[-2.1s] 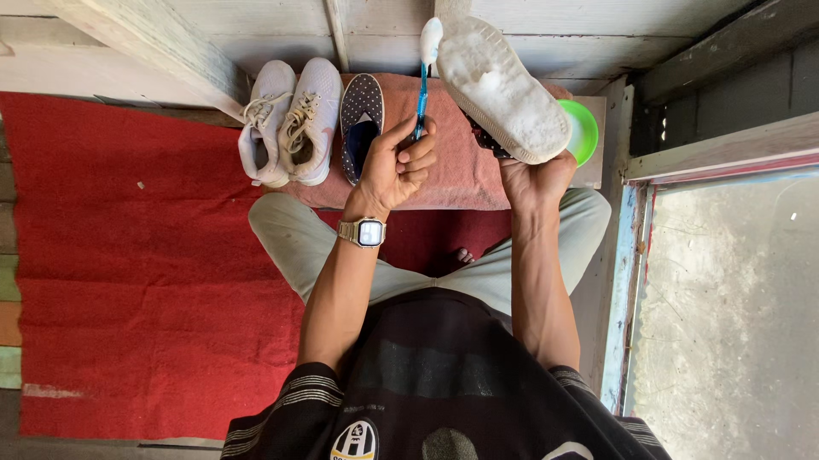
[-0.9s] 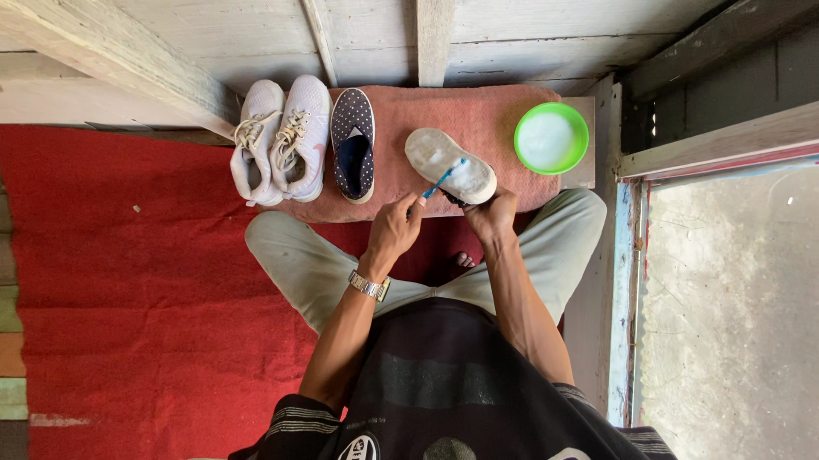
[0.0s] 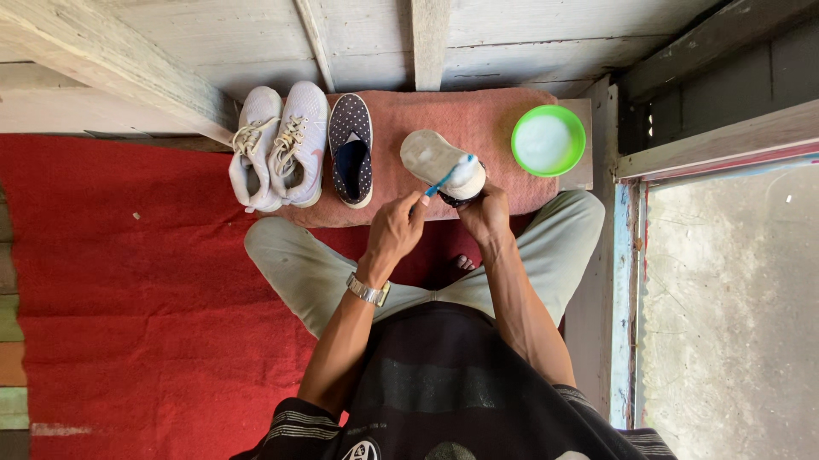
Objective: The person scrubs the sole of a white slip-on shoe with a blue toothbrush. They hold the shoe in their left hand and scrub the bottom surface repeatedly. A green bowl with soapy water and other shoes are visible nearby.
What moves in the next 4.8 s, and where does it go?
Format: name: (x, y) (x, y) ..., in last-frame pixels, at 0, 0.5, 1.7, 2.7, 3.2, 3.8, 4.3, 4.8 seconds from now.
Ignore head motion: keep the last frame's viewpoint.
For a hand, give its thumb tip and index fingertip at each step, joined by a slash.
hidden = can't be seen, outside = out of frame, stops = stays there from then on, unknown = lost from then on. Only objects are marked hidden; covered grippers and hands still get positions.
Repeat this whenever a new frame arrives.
navy polka-dot slip-on shoe with white sole: (444, 167) (443, 167) (459, 186) stops
blue toothbrush: (445, 180) (451, 184) (421, 176) (424, 172) (421, 177) (415, 176) (425, 181) (429, 189)
left hand: (426, 198)/(420, 211) (431, 206)/(431, 210) (403, 193)/(399, 203) (410, 194)/(406, 206) (406, 197)/(403, 209) (402, 196)/(403, 206) (411, 201)/(412, 211) (415, 214)/(419, 218)
right hand: (476, 170)/(467, 158) (473, 175)/(465, 162) (492, 196)/(481, 183) stops

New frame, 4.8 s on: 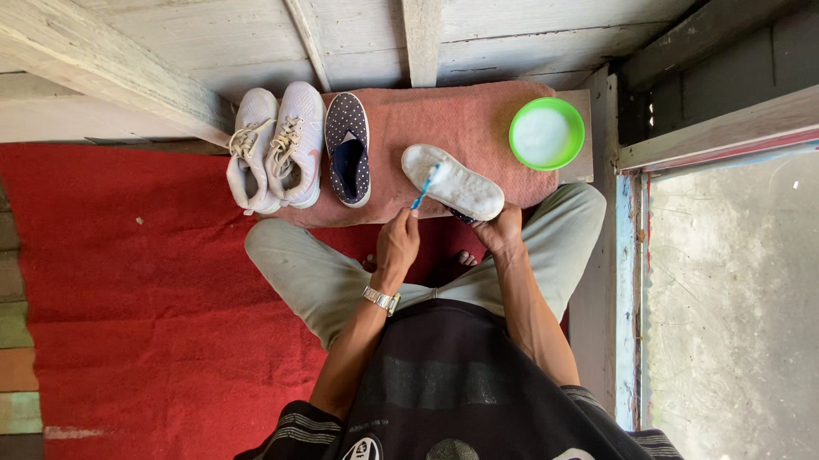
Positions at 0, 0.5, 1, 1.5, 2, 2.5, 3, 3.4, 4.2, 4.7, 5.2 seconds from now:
navy polka-dot slip-on shoe with white sole: (453, 184) (451, 185) (452, 184) (449, 184) (447, 179) (443, 175) stops
blue toothbrush: (425, 188) (418, 183) (410, 178) (419, 181) (429, 184) (433, 184) (440, 188) (444, 191) (433, 189) (429, 192) (431, 196)
left hand: (411, 214)/(415, 217) (410, 204)/(410, 216) (398, 200)/(400, 208) (409, 202)/(408, 213) (413, 205)/(415, 216) (418, 207)/(419, 216) (422, 212)/(426, 210) (426, 216)/(429, 212) (421, 212)/(425, 211) stops
right hand: (484, 192)/(474, 177) (483, 193)/(473, 179) (483, 194)/(472, 180) (483, 193)/(471, 179) (480, 189)/(468, 176) (475, 173)/(461, 164) (469, 170)/(457, 159) (471, 170)/(458, 159) (466, 176)/(456, 166) stops

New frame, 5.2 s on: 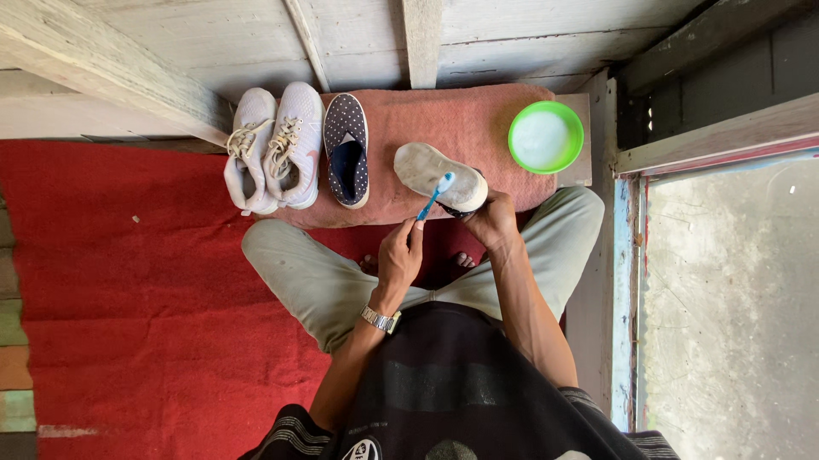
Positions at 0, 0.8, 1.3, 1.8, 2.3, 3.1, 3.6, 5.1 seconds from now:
navy polka-dot slip-on shoe with white sole: (442, 179) (449, 182) (451, 183) (455, 192) stops
blue toothbrush: (433, 199) (409, 190) (413, 183) (386, 171) (392, 166) (399, 172) (403, 179) (448, 206)
left hand: (420, 221)/(424, 217) (400, 215)/(402, 215) (402, 209)/(404, 206) (379, 191)/(384, 188) (386, 186)/(399, 190) (399, 192)/(396, 193) (393, 192)/(401, 198) (432, 226)/(433, 228)
right hand: (473, 181)/(462, 173) (480, 193)/(471, 180) (482, 197)/(472, 184) (491, 198)/(478, 187) stops

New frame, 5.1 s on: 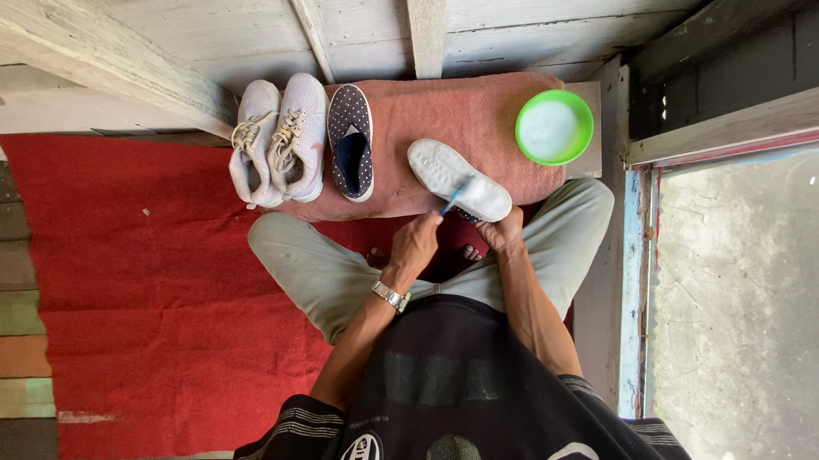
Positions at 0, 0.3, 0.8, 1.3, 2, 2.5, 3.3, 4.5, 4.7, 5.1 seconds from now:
navy polka-dot slip-on shoe with white sole: (459, 181) (459, 181) (459, 180) (458, 180) (456, 179) (454, 178) (446, 171) stops
blue toothbrush: (453, 199) (431, 185) (436, 196) (413, 172) (408, 166) (450, 195) (455, 197) (443, 192) (426, 181) (407, 177)
left hand: (437, 219)/(438, 221) (421, 209)/(422, 212) (422, 222)/(424, 225) (405, 199)/(412, 201) (403, 192)/(408, 196) (436, 216)/(439, 215) (443, 215)/(449, 219) (426, 211)/(436, 215) (412, 206)/(417, 208) (398, 201)/(399, 205)
right hand: (495, 194)/(482, 182) (495, 195)/(483, 182) (492, 196)/(481, 183) (492, 194)/(480, 182) (491, 192)/(479, 179) (489, 189)/(477, 174) (483, 182)/(472, 172) (479, 175)/(465, 164) stops

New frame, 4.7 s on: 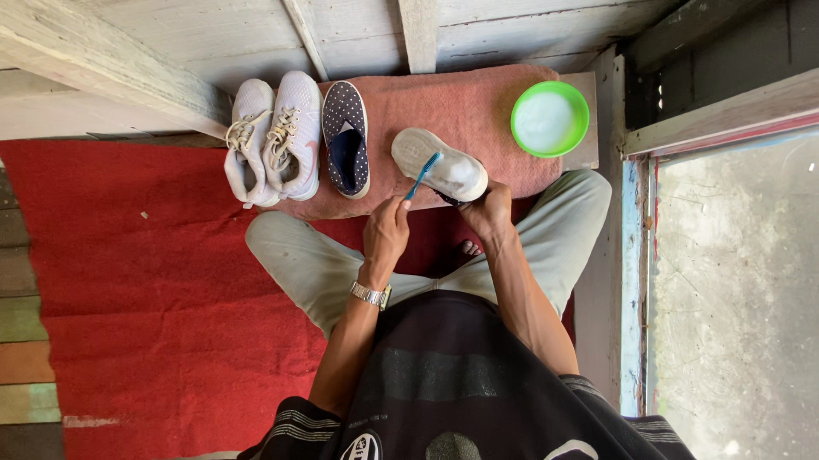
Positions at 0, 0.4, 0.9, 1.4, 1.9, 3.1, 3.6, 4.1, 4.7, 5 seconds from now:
navy polka-dot slip-on shoe with white sole: (440, 166) (440, 169) (440, 168) (438, 168) (435, 168) (437, 151) (445, 141) (455, 147) stops
blue toothbrush: (421, 178) (403, 174) (403, 173) (408, 167) (406, 169) (398, 159) (409, 166) (409, 163) (432, 169) (418, 163)
left hand: (407, 203)/(413, 205) (393, 199)/(395, 202) (394, 198)/(397, 207) (398, 192)/(401, 201) (396, 198)/(402, 206) (393, 186)/(396, 195) (401, 192)/(404, 200) (404, 191)/(405, 193) (423, 197)/(427, 204) (416, 191)/(417, 194)
right hand: (475, 169)/(459, 160) (475, 171)/(460, 164) (475, 172)/(462, 164) (474, 174)/(461, 165) (469, 174)/(456, 167) (482, 130)/(453, 130) (492, 143)/(475, 127) (501, 157)/(486, 144) (491, 159)/(480, 142) (492, 160)/(482, 144)

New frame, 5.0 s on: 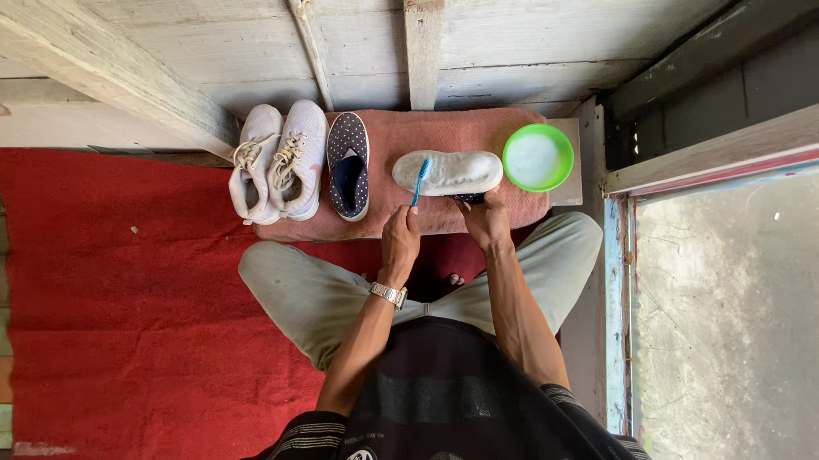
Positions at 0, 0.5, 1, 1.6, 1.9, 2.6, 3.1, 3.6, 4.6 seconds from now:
blue toothbrush: (418, 184) (418, 185) (432, 185) (444, 193) (417, 182) (429, 180) (430, 182) (431, 183) (425, 174)
left hand: (415, 210)/(415, 213) (413, 212)/(414, 216) (421, 210)/(427, 223) (431, 215)/(432, 224) (410, 205)/(413, 213) (427, 207)/(426, 215) (422, 208)/(429, 216) (420, 211)/(425, 218) (420, 205)/(425, 210)

